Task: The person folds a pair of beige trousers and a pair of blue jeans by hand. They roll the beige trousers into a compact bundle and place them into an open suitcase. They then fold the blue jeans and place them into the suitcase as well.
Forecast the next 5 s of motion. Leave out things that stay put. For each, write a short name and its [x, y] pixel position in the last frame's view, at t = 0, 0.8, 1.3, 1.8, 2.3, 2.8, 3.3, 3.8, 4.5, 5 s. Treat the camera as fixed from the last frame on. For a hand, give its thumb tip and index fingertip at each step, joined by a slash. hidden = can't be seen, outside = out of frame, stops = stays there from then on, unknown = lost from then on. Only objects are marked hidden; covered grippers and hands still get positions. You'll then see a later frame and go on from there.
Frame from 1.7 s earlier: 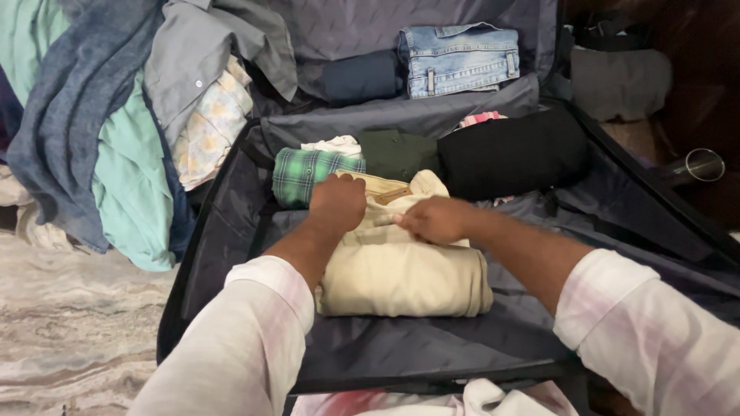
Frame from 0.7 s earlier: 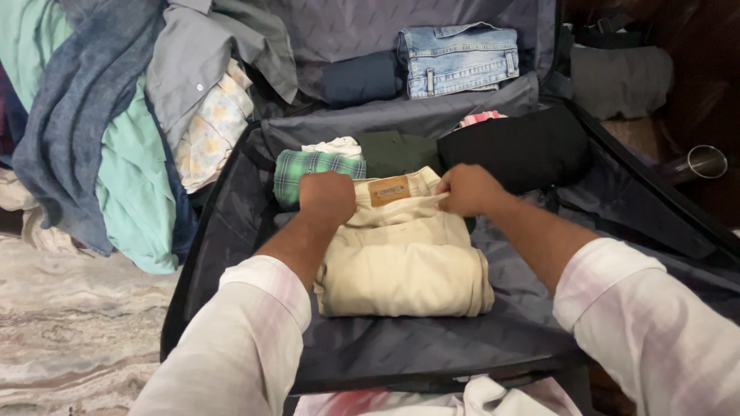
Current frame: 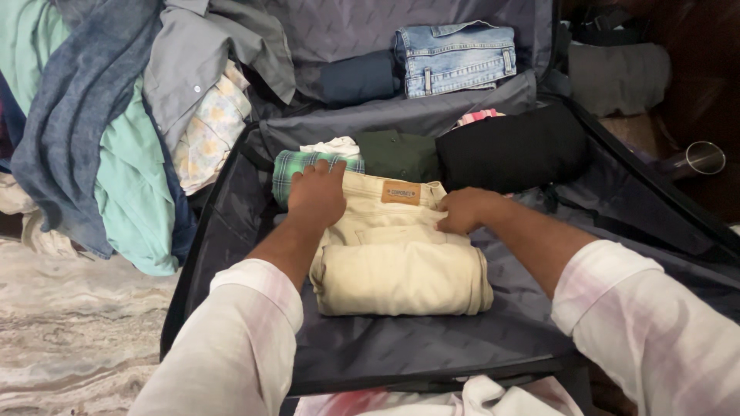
beige trousers: [400, 252] [401, 252] [402, 242] [401, 240] [396, 228] [394, 226] [394, 224] [399, 223] [401, 214] [404, 225]
left hand: [336, 193]/[340, 165] [415, 271]/[402, 245] [401, 309]/[412, 252] [411, 267]/[402, 226] [393, 218]/[369, 213] [392, 209]/[372, 204] [366, 199]/[360, 198] [366, 265]/[372, 220] [381, 237]/[378, 197] [372, 250]/[376, 200]
right hand: [437, 230]/[439, 214] [440, 222]/[447, 197] [439, 223]/[448, 201] [435, 253]/[430, 228] [425, 210]/[437, 200] [414, 242]/[414, 206] [422, 212]/[431, 204] [433, 269]/[431, 217] [416, 230]/[429, 192] [427, 235]/[427, 202]

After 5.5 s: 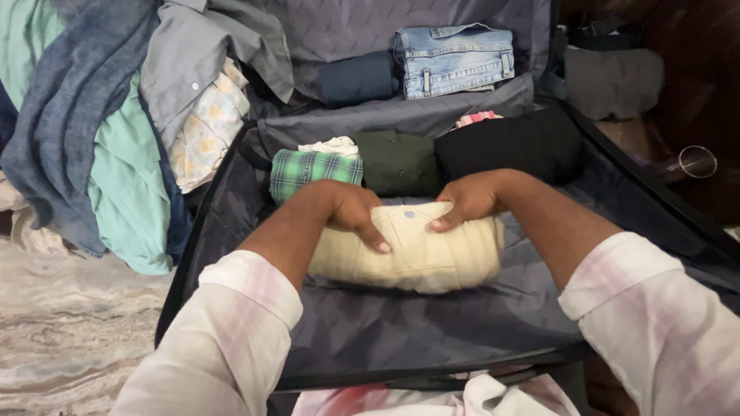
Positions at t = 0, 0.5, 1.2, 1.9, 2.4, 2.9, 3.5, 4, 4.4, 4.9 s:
beige trousers: [406, 248] [413, 265] [411, 271] [407, 275] [394, 246] [362, 127] [353, 112] [381, 100] [404, 105] [401, 128]
left hand: [382, 256]/[388, 240] [401, 263]/[391, 247] [421, 262]/[427, 243] [419, 271]/[414, 254] [405, 229]/[399, 223] [334, 106]/[351, 117] [329, 107]/[334, 109] [268, 97]/[315, 90] [249, 104]/[324, 83] [297, 95]/[345, 101]
right hand: [432, 233]/[437, 234] [448, 255]/[444, 239] [455, 271]/[443, 250] [435, 255]/[437, 239] [449, 166]/[438, 188] [435, 143]/[394, 158] [408, 157]/[398, 145] [446, 123]/[433, 109] [485, 114]/[454, 108] [472, 121]/[451, 122]

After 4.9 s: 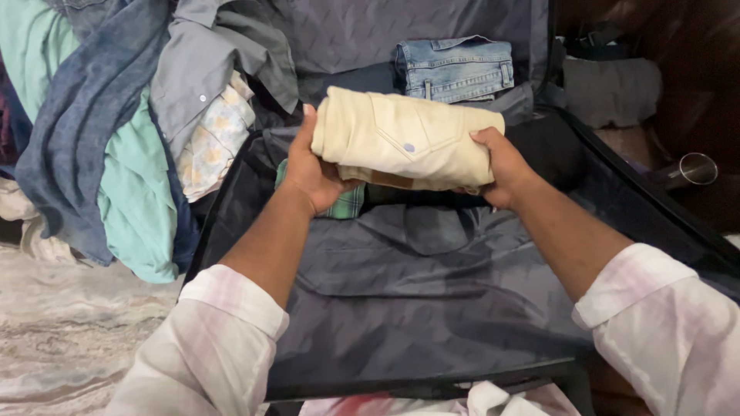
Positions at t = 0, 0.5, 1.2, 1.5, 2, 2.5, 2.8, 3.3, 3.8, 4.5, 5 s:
beige trousers: [406, 140] [408, 157] [359, 75] [344, 60] [358, 98] stops
faded blue jeans: [87, 117] [87, 117] [87, 117] [87, 117] [87, 117] [87, 117] [87, 117] [112, 90] [98, 53] [366, 173] [374, 190]
left hand: [305, 107]/[351, 113] [338, 143]/[351, 152] [313, 110]/[310, 99] [303, 102]/[288, 82] [330, 171]/[302, 123] [217, 119]/[204, 97] [140, 117]/[65, 99] [94, 145]/[52, 157] [70, 9]/[91, 33] [388, 206]/[378, 189] [295, 189]/[266, 182]
right hand: [475, 133]/[454, 134] [462, 149]/[453, 157] [418, 83]/[425, 67] [406, 80]/[442, 36] [410, 188]/[416, 172] [410, 182]/[418, 162] [410, 185]/[418, 165] [411, 187]/[421, 167] [395, 203]/[409, 176] [408, 172]/[411, 163] [420, 210]/[420, 171]

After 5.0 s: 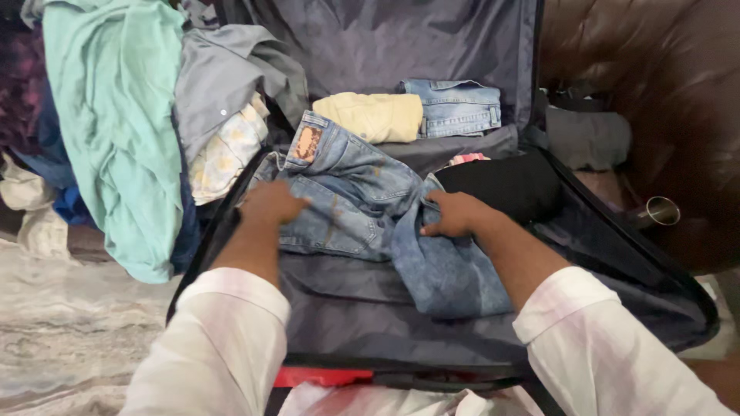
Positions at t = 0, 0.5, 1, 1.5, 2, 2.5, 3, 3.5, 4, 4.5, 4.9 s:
faded blue jeans: [387, 214] [404, 232] [414, 240] [437, 256] [440, 259] [441, 269] [436, 263] [442, 264] [448, 241] [444, 234] [445, 235]
left hand: [310, 203]/[282, 192] [293, 220]/[267, 201] [311, 137]/[302, 137] [439, 309]/[432, 300] [406, 261]/[374, 260] [418, 268]/[394, 240] [376, 231]/[377, 215] [401, 247]/[428, 241] [338, 181]/[345, 164] [319, 219]/[336, 211] [358, 236]/[366, 222]
right hand: [426, 237]/[430, 199] [459, 278]/[442, 224] [435, 232]/[446, 208] [447, 224]/[465, 189] [453, 221]/[450, 214] [410, 204]/[403, 203] [436, 225]/[453, 224] [459, 222]/[444, 186] [543, 164]/[546, 149] [539, 216]/[529, 198] [493, 216]/[500, 172]

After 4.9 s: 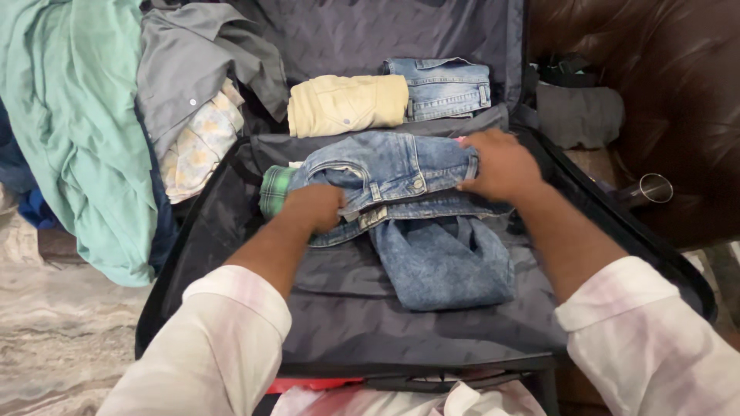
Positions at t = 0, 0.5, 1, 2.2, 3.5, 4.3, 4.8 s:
left hand: [332, 221]/[339, 207] [328, 148]/[329, 138] [361, 192]/[357, 188] [327, 184]/[306, 163] [321, 170]/[311, 155] [319, 188]/[318, 175] [313, 174]/[315, 169]
right hand: [460, 187]/[464, 144] [418, 236]/[411, 199] [432, 210]/[424, 165] [448, 172]/[457, 165] [468, 160]/[461, 153] [465, 170]/[465, 151] [481, 170]/[468, 158]

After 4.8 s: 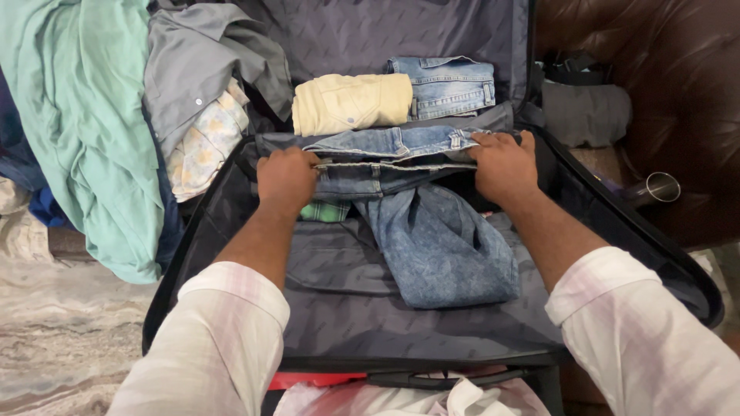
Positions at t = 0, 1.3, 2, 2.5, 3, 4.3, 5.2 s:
left hand: [315, 171]/[317, 166] [292, 197]/[307, 186] [284, 182]/[277, 171] [278, 155]/[281, 145] [286, 129]/[272, 141] [303, 157]/[285, 144] [358, 202]/[350, 181]
right hand: [485, 167]/[471, 155] [493, 172]/[486, 161] [505, 175]/[498, 161] [499, 160]/[497, 153] [507, 130]/[496, 134] [485, 174]/[496, 154] [427, 194]/[418, 183]

